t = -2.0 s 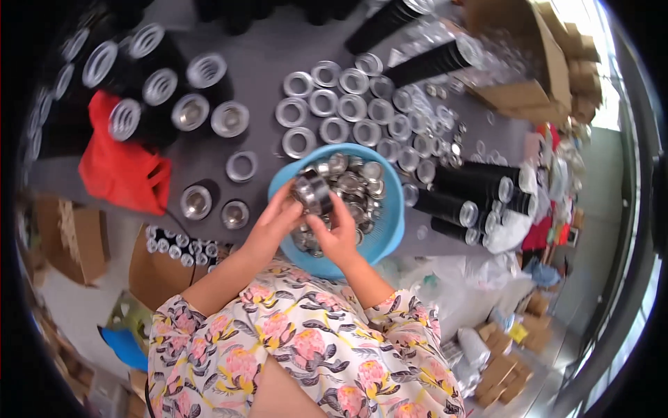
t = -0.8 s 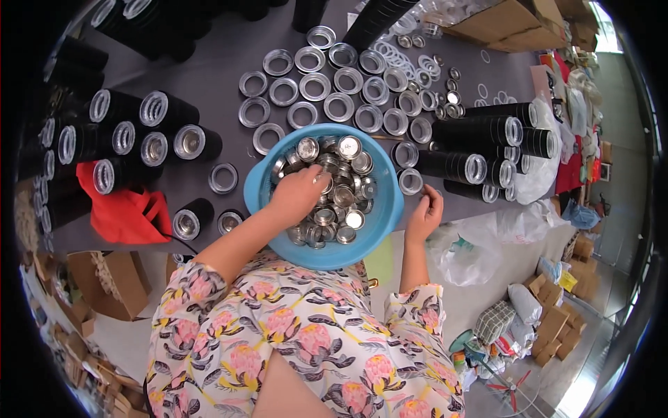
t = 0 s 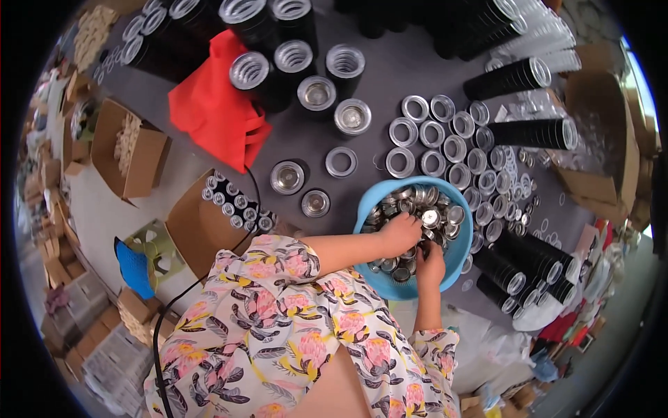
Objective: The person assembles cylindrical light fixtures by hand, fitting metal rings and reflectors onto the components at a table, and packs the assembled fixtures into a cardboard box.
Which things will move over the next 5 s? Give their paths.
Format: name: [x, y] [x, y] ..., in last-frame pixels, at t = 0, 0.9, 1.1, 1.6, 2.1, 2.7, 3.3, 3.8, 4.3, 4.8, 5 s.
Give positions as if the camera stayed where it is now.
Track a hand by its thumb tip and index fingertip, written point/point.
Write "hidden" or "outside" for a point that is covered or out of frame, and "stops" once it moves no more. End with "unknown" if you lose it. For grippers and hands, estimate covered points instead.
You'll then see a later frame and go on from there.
black housing with clear rim: [345, 63] [345, 63] [345, 63] [345, 63] [345, 63] [352, 65] [310, 116] [297, 189] stops
shiny metal reflector cup: hidden [354, 58] [347, 61] [348, 68] [352, 70] [350, 67] [312, 116] [299, 189] [295, 186] stops
shiny metal reflector cup: hidden [433, 218] [419, 189] [404, 147] [402, 153] [394, 146] [375, 106] [368, 71] [350, 71] [349, 64] [349, 60]
left hand: [408, 240]/[409, 234] [346, 76]/[351, 70] [347, 79]/[349, 73] [345, 90]/[352, 72] [346, 85]/[353, 68] [348, 83]/[349, 77] [278, 118]/[289, 118] [302, 209]/[306, 193] [333, 147]/[334, 129] [351, 85]/[347, 83] [349, 71]/[348, 67]
right hand: [418, 248]/[425, 244] [431, 226]/[435, 223] [418, 202]/[422, 194] [404, 166]/[407, 157] [399, 168]/[403, 158] [392, 163]/[395, 156] [379, 119]/[381, 113] [375, 88]/[376, 82] [355, 91]/[356, 85] [434, 190]/[428, 183] [417, 236]/[420, 226]

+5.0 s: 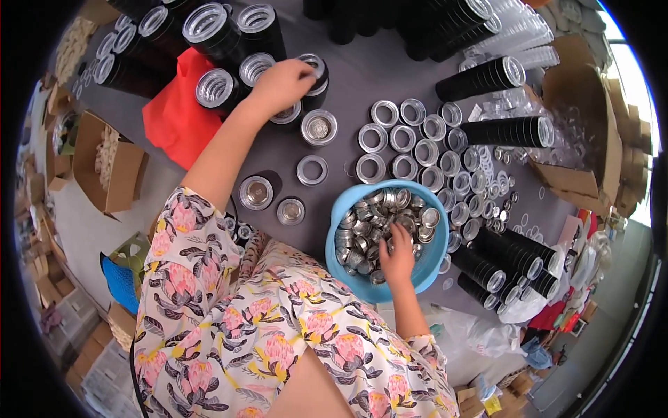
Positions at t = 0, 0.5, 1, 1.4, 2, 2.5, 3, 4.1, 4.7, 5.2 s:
black housing with clear rim: [311, 73] [259, 145] [251, 197] [251, 197] [251, 197] [251, 197] [251, 197] [251, 197] [251, 197] hidden
black housing with clear rim: hidden [313, 84] [313, 84] [313, 84] [313, 84] [313, 84] [315, 84] [367, 79] [340, 129] [267, 195]
shiny metal reflector cup: [310, 69] [257, 143] [250, 197] [250, 197] [250, 197] [250, 197] [250, 197] [250, 197] [250, 197] hidden
shiny metal reflector cup: hidden hidden hidden hidden [419, 209] [324, 81] [318, 86] [372, 80] [345, 126] [275, 193]
shiny metal reflector cup: hidden hidden hidden hidden [375, 249] [293, 93] [288, 93] [317, 87] [308, 93] hidden
left hand: [313, 79]/[312, 75] [255, 168]/[258, 157] [321, 254]/[327, 246] [361, 243]/[359, 238] [378, 248]/[378, 243] [293, 111]/[294, 106] [289, 111]/[290, 103] [307, 93]/[309, 92] [297, 88]/[307, 87] [271, 215]/[272, 181]
right hand: [389, 237]/[391, 227] [385, 246]/[389, 235] [386, 245]/[389, 236] [394, 214]/[402, 213] [417, 212]/[420, 213] [331, 95]/[327, 88] [320, 96]/[317, 88] [378, 82]/[368, 84] [349, 146]/[347, 144] [301, 207]/[295, 194]

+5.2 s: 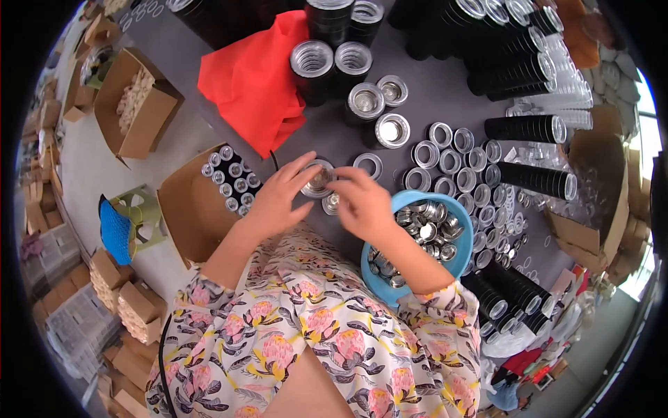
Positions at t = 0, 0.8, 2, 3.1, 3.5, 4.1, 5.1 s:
stack of black light fixtures: [318, 182] [307, 181] [342, 187] [268, 264] [268, 255] [270, 259] [272, 261]
short black light fixture with reflector: [332, 204] [348, 192] [388, 198] [298, 284] [292, 273] stops
left hand: [306, 199]/[319, 165] [323, 203]/[320, 154] [369, 222]/[362, 170] [289, 284]/[267, 257] [281, 273]/[271, 252] [286, 276]/[269, 261] [281, 278]/[269, 267]
right hand: [339, 199]/[337, 185] [341, 209]/[356, 166] [299, 207]/[280, 216] [285, 247]/[275, 264] [289, 248]/[276, 262] [289, 247]/[280, 259] [292, 255]/[280, 268]

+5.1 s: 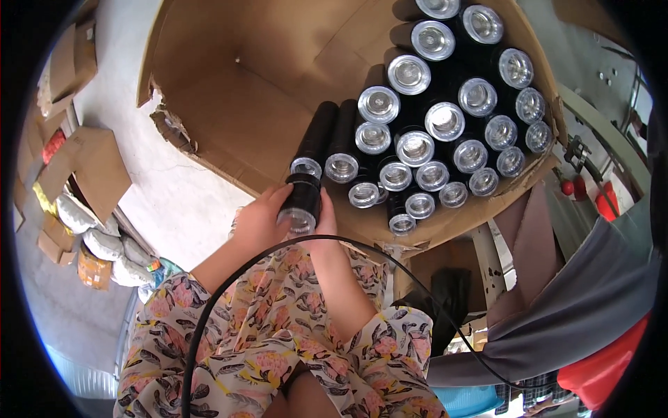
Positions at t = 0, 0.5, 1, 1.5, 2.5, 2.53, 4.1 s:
stack of black light fixtures: [302, 204] [372, 230] [374, 226] [374, 231] [372, 219] [372, 219] [376, 212]
short black light fixture with reflector: [297, 220] [367, 245] [373, 239] [373, 243] [370, 235] [370, 235] hidden
left hand: [288, 221]/[290, 187] [357, 243]/[361, 212] [365, 242]/[357, 215] [351, 214]/[346, 206] [377, 237]/[369, 203] [378, 240]/[371, 202] [364, 209]/[358, 203]
right hand: [326, 188]/[297, 184] [389, 219]/[365, 215] [388, 203]/[365, 209] [386, 206]/[365, 210] [385, 198]/[364, 203] [385, 198]/[365, 203] [379, 220]/[374, 216]

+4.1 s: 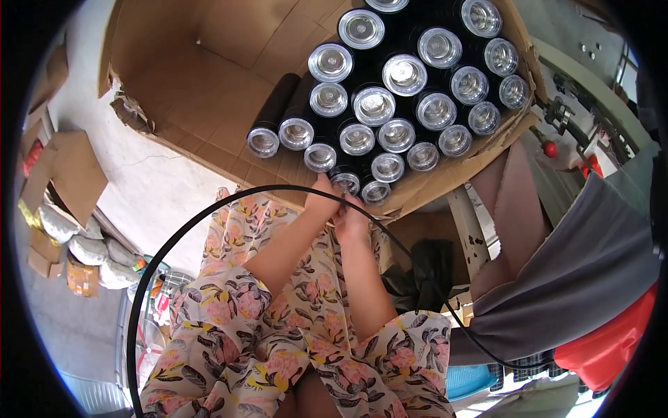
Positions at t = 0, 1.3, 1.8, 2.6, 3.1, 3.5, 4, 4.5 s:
short black light fixture with reflector: hidden [267, 133] [293, 67] hidden hidden hidden hidden hidden
left hand: [333, 182]/[327, 177] [256, 133]/[244, 135] [287, 70]/[279, 69] [256, 175]/[256, 177] [467, 321]/[475, 316] [521, 329]/[536, 338] [552, 333]/[561, 324] [541, 317]/[553, 317]
right hand: [349, 192]/[344, 188] [359, 213]/[359, 203] [347, 258]/[350, 247] [275, 221]/[276, 205] [426, 344]/[440, 346] [489, 334]/[508, 338] [509, 332]/[518, 332] [505, 323]/[518, 324]

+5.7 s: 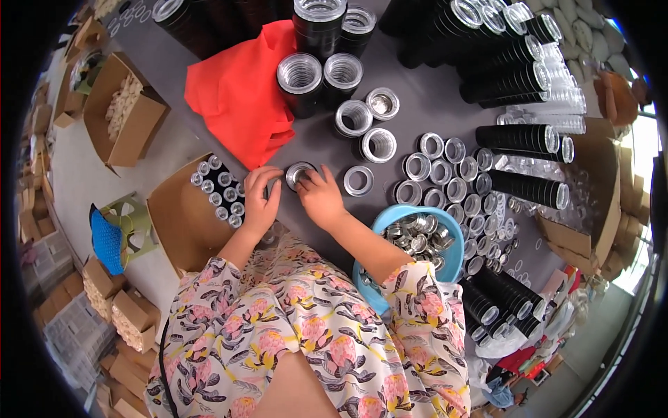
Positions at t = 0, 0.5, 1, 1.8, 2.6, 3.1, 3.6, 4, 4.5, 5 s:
black housing with clear rim: [354, 118] [354, 118] [354, 118] [354, 118] [354, 118] [343, 111] [302, 179] hidden hidden hidden
black housing with clear rim: [379, 145] [379, 145] [379, 145] [379, 145] [379, 145] [388, 144] [317, 174] [307, 179] stops
shiny metal reflector cup: hidden hidden hidden [381, 169] [343, 118] [337, 108] hidden hidden hidden hidden
shiny metal reflector cup: hidden hidden [424, 245] [425, 197] [383, 146] [396, 141] [317, 173] [307, 179] stops
left hand: [277, 182]/[278, 173] [292, 194]/[300, 183] [339, 223]/[342, 213] [372, 187]/[381, 178] [339, 141]/[339, 132] [332, 137]/[334, 128] [291, 193]/[296, 187] [316, 199]/[323, 195] [410, 234]/[413, 229] [415, 235]/[415, 230]
right hand: [302, 194]/[300, 185] [344, 203]/[339, 188] [403, 249]/[411, 237] [410, 200]/[411, 193] [367, 169]/[370, 161] [382, 157]/[382, 153] [320, 194]/[318, 185] [341, 210]/[341, 200] [402, 248]/[410, 240] [446, 229]/[445, 229]

